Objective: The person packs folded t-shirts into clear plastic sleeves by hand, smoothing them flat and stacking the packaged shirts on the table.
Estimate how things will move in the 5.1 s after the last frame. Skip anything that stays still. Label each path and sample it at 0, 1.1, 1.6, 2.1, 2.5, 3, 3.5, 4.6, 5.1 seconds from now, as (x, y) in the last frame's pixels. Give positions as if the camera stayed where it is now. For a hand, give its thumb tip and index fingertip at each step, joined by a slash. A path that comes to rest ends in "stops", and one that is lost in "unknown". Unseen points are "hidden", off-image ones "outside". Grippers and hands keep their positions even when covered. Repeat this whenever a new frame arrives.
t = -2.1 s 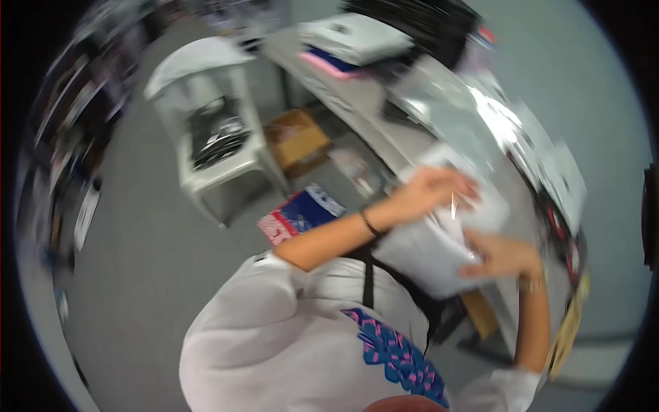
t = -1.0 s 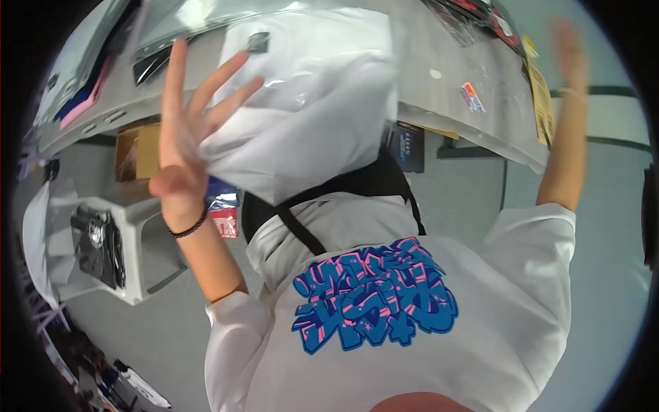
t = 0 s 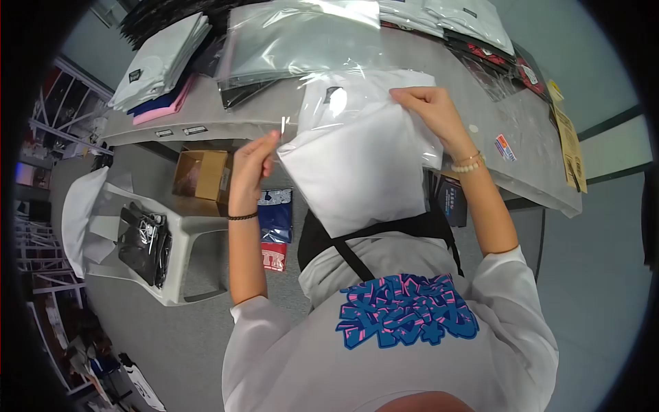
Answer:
white t-shirt in clear sleeve: (355, 165) (376, 152) (375, 133) (404, 134) (401, 131) (399, 136) (390, 139) outside outside
folded white t-shirt: (157, 62) (157, 62) (157, 62) (157, 62) (157, 62) (157, 62) (157, 62) (159, 62) (175, 49)
left hand: (275, 136)/(280, 137) (309, 115)/(289, 101) (339, 69)/(316, 51) (420, 87)/(403, 45) (421, 91)/(411, 55) (425, 93)/(415, 65) (406, 94)/(392, 68) (163, 86)/(165, 67) (183, 37)/(166, 45)
right hand: (396, 92)/(393, 95) (455, 120)/(463, 119) (452, 95)/(455, 109) (450, 67)/(439, 62) (419, 110)/(441, 85) (460, 58)/(459, 60) (445, 83)/(454, 68) (451, 12)/outside outside/(281, 4)

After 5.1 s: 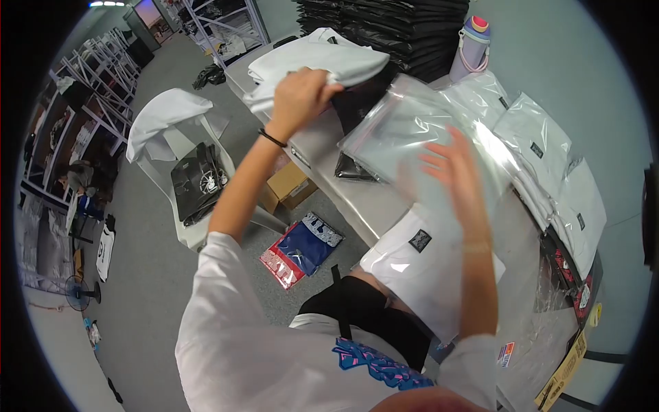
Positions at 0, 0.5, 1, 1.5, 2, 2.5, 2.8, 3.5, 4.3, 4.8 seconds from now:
folded white t-shirt: (332, 70) (330, 112) (452, 282) (425, 345) (447, 338) (476, 339) (471, 343) (471, 340) (463, 330) (535, 372)
clear plastic sleeve: hidden hidden hidden (405, 127) (382, 84) (436, 176) (436, 180) (370, 98) (410, 159) (465, 251)
left hand: (342, 88)/(322, 83) (285, 127)/(289, 128) (388, 255)/(375, 247) (359, 103)/(345, 97) outside (451, 252)/(460, 252) (441, 216)/(458, 213) (266, 44)/(272, 40) (326, 116)/(325, 93) (470, 304)/(505, 311)
right hand: (453, 143)/(445, 130) (356, 138)/(352, 101) (440, 329)/(440, 321) (421, 388)/(429, 367) (446, 380)/(449, 363) (461, 381)/(458, 369) (466, 377)/(463, 369) (461, 377)/(464, 369) (454, 366)/(460, 357) (497, 403)/(509, 393)

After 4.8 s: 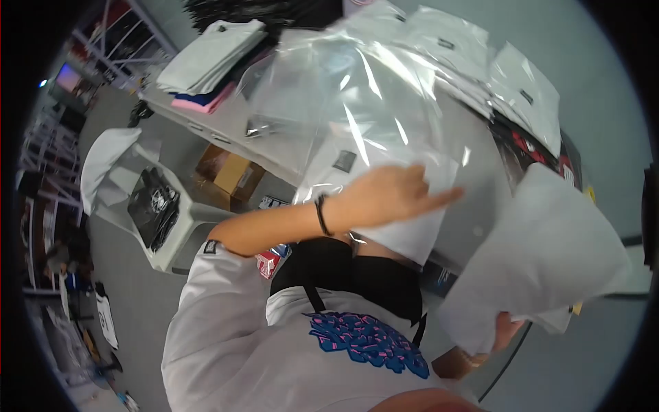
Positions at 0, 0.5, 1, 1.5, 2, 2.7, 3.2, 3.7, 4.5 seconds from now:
folded white t-shirt: (541, 257) (491, 253) (388, 301) (419, 219) (384, 204) (435, 254) (435, 388) (402, 340) (350, 268)
clear plastic sleeve: (376, 139) (391, 162) (390, 167) (397, 178) (390, 180) (441, 224) (437, 385) (400, 344) (348, 274)
left hand: (413, 197)/(459, 189) (391, 240)/(414, 234) (375, 199)/(408, 205) (348, 209)/(375, 199) (341, 189)/(324, 165) (426, 157)/(438, 150) (391, 346)/(415, 335) (329, 363)/(374, 320) (229, 258)/(293, 203)
right hand: (511, 312)/(522, 296) (497, 295)/(491, 279) (454, 337)/(440, 315) (459, 275)/(453, 250) (461, 214)/(480, 198) (539, 267)/(523, 251) (517, 408)/(521, 400) (523, 401)/(530, 379) (400, 293)/(395, 292)

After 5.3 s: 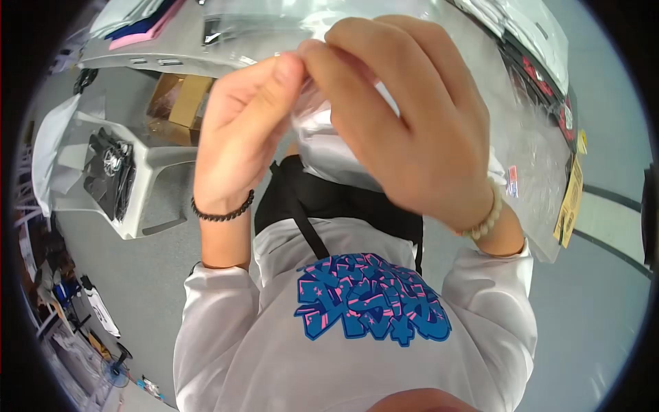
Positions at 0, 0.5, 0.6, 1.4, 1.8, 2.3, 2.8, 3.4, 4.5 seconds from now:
folded white t-shirt: (345, 149) (427, 160) (420, 147) (399, 136) (402, 130) (402, 138) (393, 134) (387, 130) (407, 127)
clear plastic sleeve: (345, 139) (429, 138) (423, 132) (404, 124) (406, 119) (403, 126) (395, 120) (391, 122) (408, 120)
thin clear adhesive backing strip: hidden (548, 12) (579, 76) (550, 160) (560, 133) (596, 137) (626, 210) hidden hidden
left hand: (284, 64)/(343, 53) (326, 105)/(373, 79) (305, 116)/(347, 88) (312, 77)/(319, 62) (297, 79)/(311, 73) (310, 69)/(315, 61) (273, 76)/(292, 73) (283, 67)/(297, 56) (265, 46)/(288, 53)

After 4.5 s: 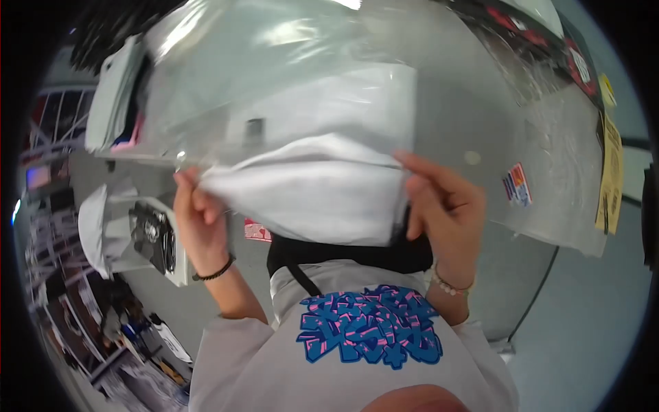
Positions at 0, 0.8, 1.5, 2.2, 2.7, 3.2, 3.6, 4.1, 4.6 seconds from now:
folded white t-shirt: (314, 194) (293, 217) (270, 231) (296, 214) (288, 242) (319, 136) (359, 100) (364, 97) outside
clear plastic sleeve: (314, 185) (290, 210) (267, 224) (295, 211) (287, 238) (319, 136) (359, 100) (364, 97) outside
left hand: (173, 177)/(194, 169) (175, 193)/(194, 174) (172, 206)/(163, 201) (184, 184)/(175, 185) (202, 246)/(175, 214) (227, 248)/(230, 197) (352, 86)/(333, 40) (355, 90)/(337, 43) (93, 166)/(79, 160)
right hand: (408, 186)/(402, 160) (444, 162)/(411, 168) (402, 202)/(402, 202) (414, 178)/(399, 180) (417, 246)/(444, 220) (508, 235)/(506, 197) (372, 63)/(381, 24) (412, 52)/(441, 32) unknown

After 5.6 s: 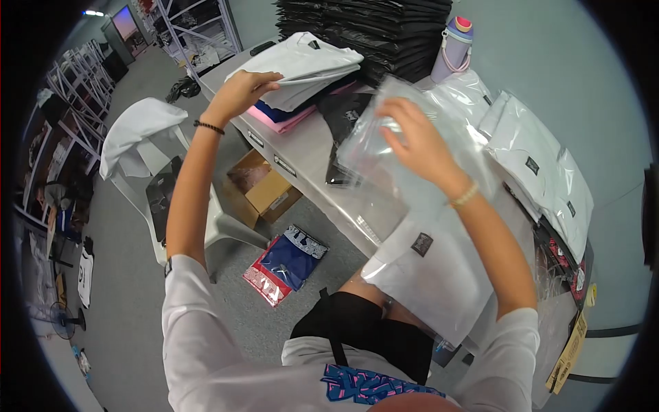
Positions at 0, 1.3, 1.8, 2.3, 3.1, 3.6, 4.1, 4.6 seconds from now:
folded white t-shirt: (299, 64) (387, 377) (404, 359) (481, 331) (520, 368) (496, 369) (499, 350) (460, 361)
clear plastic sleeve: (417, 175) (431, 229) (433, 254) (425, 279) (450, 289) (431, 285) (415, 293) (422, 269)
left hand: (277, 85)/(280, 76) (369, 216)/(408, 201) (392, 263)/(404, 261) (406, 324)/(425, 315) (502, 304)/(526, 285) (484, 299)/(501, 293) (482, 295)/(489, 294) (505, 260)/(513, 269)
right hand: (385, 132)/(382, 112) (401, 401)/(414, 370) (423, 390)/(449, 352) (499, 342)/(495, 329) (519, 388)/(510, 365) (496, 390)/(493, 368) (498, 373)/(485, 356) (464, 374)/(459, 348)

